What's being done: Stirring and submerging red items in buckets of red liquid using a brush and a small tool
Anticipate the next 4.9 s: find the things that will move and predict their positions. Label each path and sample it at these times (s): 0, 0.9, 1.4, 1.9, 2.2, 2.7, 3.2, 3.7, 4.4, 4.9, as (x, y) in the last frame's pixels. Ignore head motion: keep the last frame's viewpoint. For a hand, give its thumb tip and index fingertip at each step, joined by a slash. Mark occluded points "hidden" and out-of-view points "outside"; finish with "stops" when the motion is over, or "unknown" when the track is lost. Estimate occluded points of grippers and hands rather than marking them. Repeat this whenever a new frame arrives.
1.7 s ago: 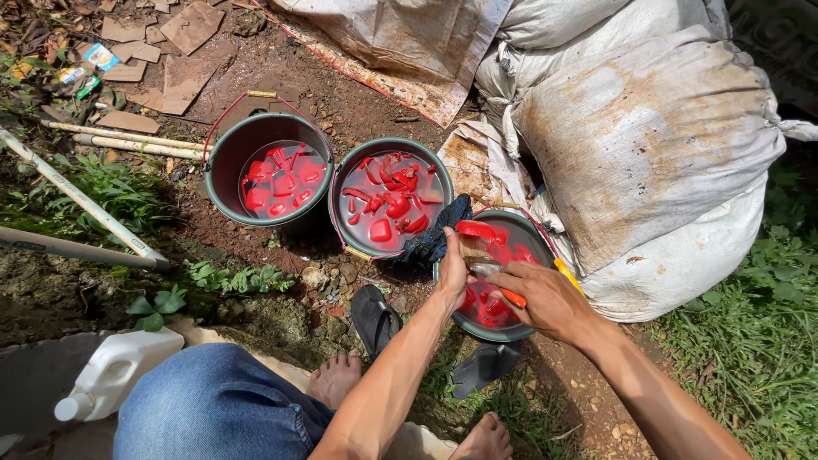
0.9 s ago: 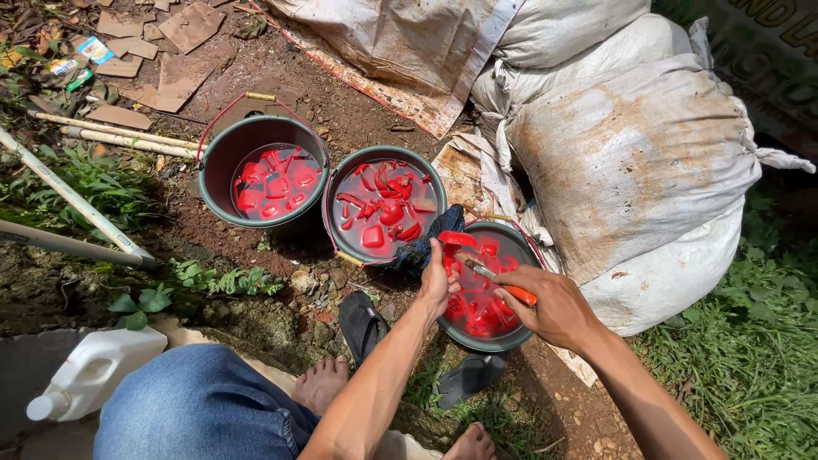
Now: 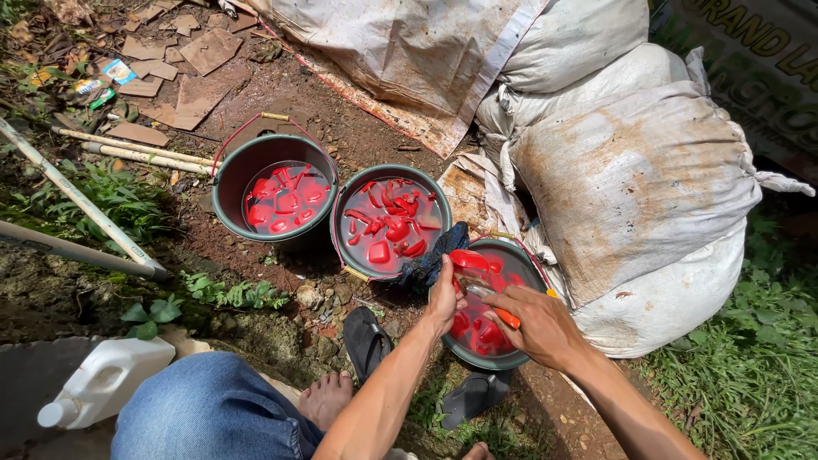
paintbrush with orange handle: (488, 299) (500, 290) (510, 296) (498, 312) (499, 315) (505, 292) (498, 295) (488, 293) (495, 288) (488, 288)
small red plastic scoop: (468, 262) (449, 265) (454, 267) (458, 290) (458, 288) (453, 273) (464, 269) (466, 267) (457, 266) (454, 265)
left hand: (446, 255)/(462, 264) (472, 281)/(467, 278) (454, 280)/(454, 274) (468, 312)/(470, 308) (470, 306)/(472, 299) (471, 278)/(474, 277) (465, 275)/(461, 271) (458, 266)/(466, 258) (454, 269)/(460, 260) (455, 270)/(458, 260)
right hand: (493, 314)/(486, 306) (504, 307)/(496, 301) (519, 308)/(513, 302) (504, 324)/(509, 327) (501, 319)/(497, 317) (512, 300)/(505, 295) (504, 302)/(495, 298) (492, 298)/(481, 295) (496, 294)/(493, 294) (489, 297)/(486, 295)

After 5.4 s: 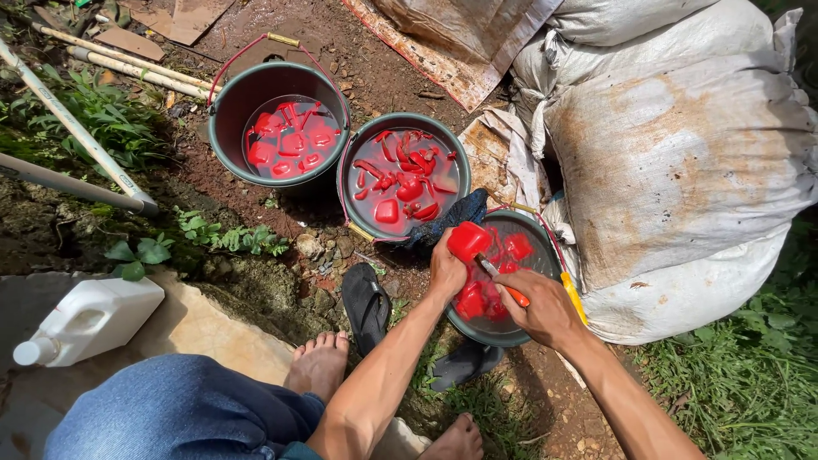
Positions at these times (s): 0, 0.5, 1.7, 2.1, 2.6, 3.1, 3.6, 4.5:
paintbrush with orange handle: (498, 277) (508, 271) (527, 274) (510, 298) (512, 268) (529, 261) (517, 270) (555, 264)
small red plastic scoop: (469, 241) (459, 243) (451, 239) (444, 235) (454, 237) (471, 250) (471, 249) (455, 234)
left hand: (472, 248)/(473, 238) (475, 243)/(473, 233) (464, 244)/(461, 232) (457, 252)/(453, 239) (454, 252)/(466, 241) (474, 256)/(486, 245) (469, 259)/(481, 249) (461, 239)/(467, 237)
right hand: (506, 288)/(493, 285) (512, 277)/(502, 272) (527, 275)/(525, 274) (519, 308)/(514, 304) (514, 269)/(508, 268) (534, 261)/(526, 266) (521, 271)/(515, 270) (558, 267)/(549, 265)

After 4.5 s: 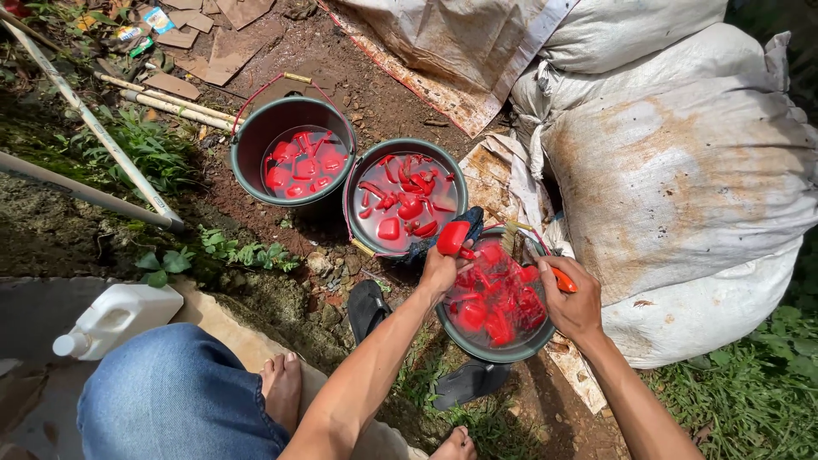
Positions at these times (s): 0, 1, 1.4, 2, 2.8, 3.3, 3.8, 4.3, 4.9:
paintbrush with orange handle: (542, 262) (501, 274) (493, 249) (505, 221) (515, 223) (518, 237) (490, 262) (510, 255) (492, 260)
small red plastic scoop: (454, 239) (457, 236) (470, 244) (472, 237) (478, 236) (467, 250) (472, 266) (475, 264) (465, 261)
left hand: (458, 243)/(465, 242) (468, 252)/(473, 251) (475, 262)/(481, 265) (479, 255)/(462, 258) (489, 253)/(480, 259) (469, 265)/(460, 268) (476, 279)/(465, 282) (470, 275)/(457, 280) (457, 272)/(466, 248)
right hand: (545, 264)/(537, 263) (505, 302)/(501, 291) (500, 273)/(494, 251) (504, 236)/(501, 229) (520, 224)/(518, 223) (521, 248)/(515, 237) (496, 282)/(490, 268) (514, 264)/(506, 258) (510, 257)/(498, 264)

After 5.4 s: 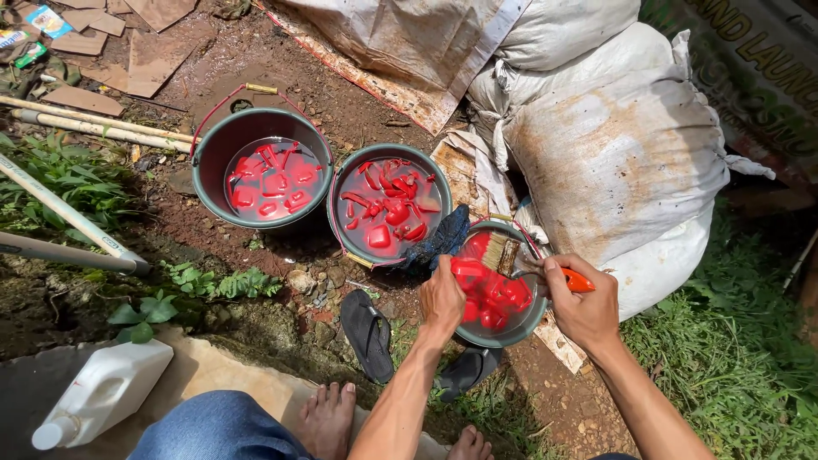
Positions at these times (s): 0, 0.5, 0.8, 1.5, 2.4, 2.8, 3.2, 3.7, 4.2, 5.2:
paintbrush with orange handle: (534, 264) (506, 277) (546, 252) (522, 244) (508, 252) (532, 252) (508, 252) (524, 248) (511, 253) (507, 256)
small red plastic scoop: (468, 273) (454, 261) (464, 256) (464, 248) (457, 246) (464, 242) (461, 242) (469, 244) (464, 239) (466, 254)
left hand: (447, 273)/(454, 262) (440, 268)/(449, 247) (449, 264)/(455, 235) (454, 255)/(448, 225) (458, 254)/(453, 224) (455, 256)/(455, 222) (468, 255)/(457, 219) (460, 262)/(459, 223) (475, 256)/(454, 218) (463, 268)/(477, 251)
right hand: (547, 264)/(532, 267) (523, 286)/(509, 285) (567, 267)/(557, 252) (539, 276)/(530, 253) (526, 292)/(514, 259) (546, 288)/(542, 251) (522, 293)/(512, 256) (534, 288)/(528, 254) (528, 290)/(520, 256) (529, 296)/(510, 259)

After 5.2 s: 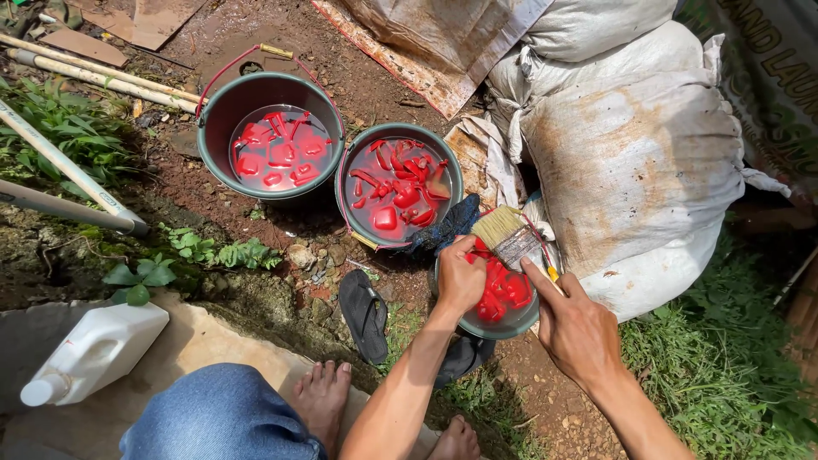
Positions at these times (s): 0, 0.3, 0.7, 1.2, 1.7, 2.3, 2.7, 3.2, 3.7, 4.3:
paintbrush with orange handle: (524, 256) (515, 255) (531, 250) (535, 242) (517, 266) (515, 257) (533, 261) (501, 296) (490, 266) (504, 263)
small red plastic scoop: (479, 249) (478, 257) (483, 250) (477, 250) (465, 248) (466, 248) (459, 248) (454, 268) (456, 263) (457, 260)
left hand: (475, 263)/(491, 247) (470, 267)/(484, 254) (473, 265)/(485, 251) (471, 266)/(471, 241) (463, 256)/(464, 237) (464, 257)/(466, 240) (462, 254)/(464, 234) (462, 263)/(453, 266) (443, 245)/(453, 270) (442, 243)/(447, 273)
right hand: (543, 299)/(527, 260) (539, 295)/(520, 259) (549, 292)/(539, 257) (554, 284)/(544, 250) (548, 312)/(527, 277) (537, 302)/(525, 267) (552, 303)/(546, 268) (516, 316)/(508, 313) (508, 289)/(494, 271) (519, 289)/(508, 270)

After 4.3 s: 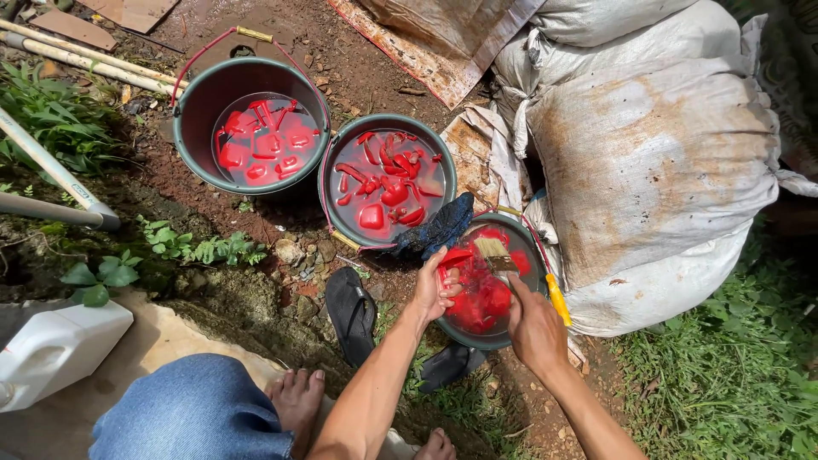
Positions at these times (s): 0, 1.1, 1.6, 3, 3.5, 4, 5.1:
paintbrush with orange handle: (505, 271) (486, 286) (470, 291) (492, 297) (481, 289) (469, 293) (467, 278)
small red plastic scoop: (455, 264) (456, 264) (456, 263) (441, 251) (448, 254) (457, 260) (455, 254)
left hand: (440, 246)/(444, 278) (438, 244)/(458, 251) (439, 244)/(461, 256) (413, 230)/(460, 238) (423, 231)/(464, 237) (440, 237)/(474, 253) (428, 235)/(462, 237)
right hand: (520, 300)/(509, 278) (499, 307)/(487, 288) (487, 314)/(472, 291) (541, 327)/(504, 293) (503, 325)/(489, 292) (494, 323)/(475, 294) (498, 301)/(469, 283)

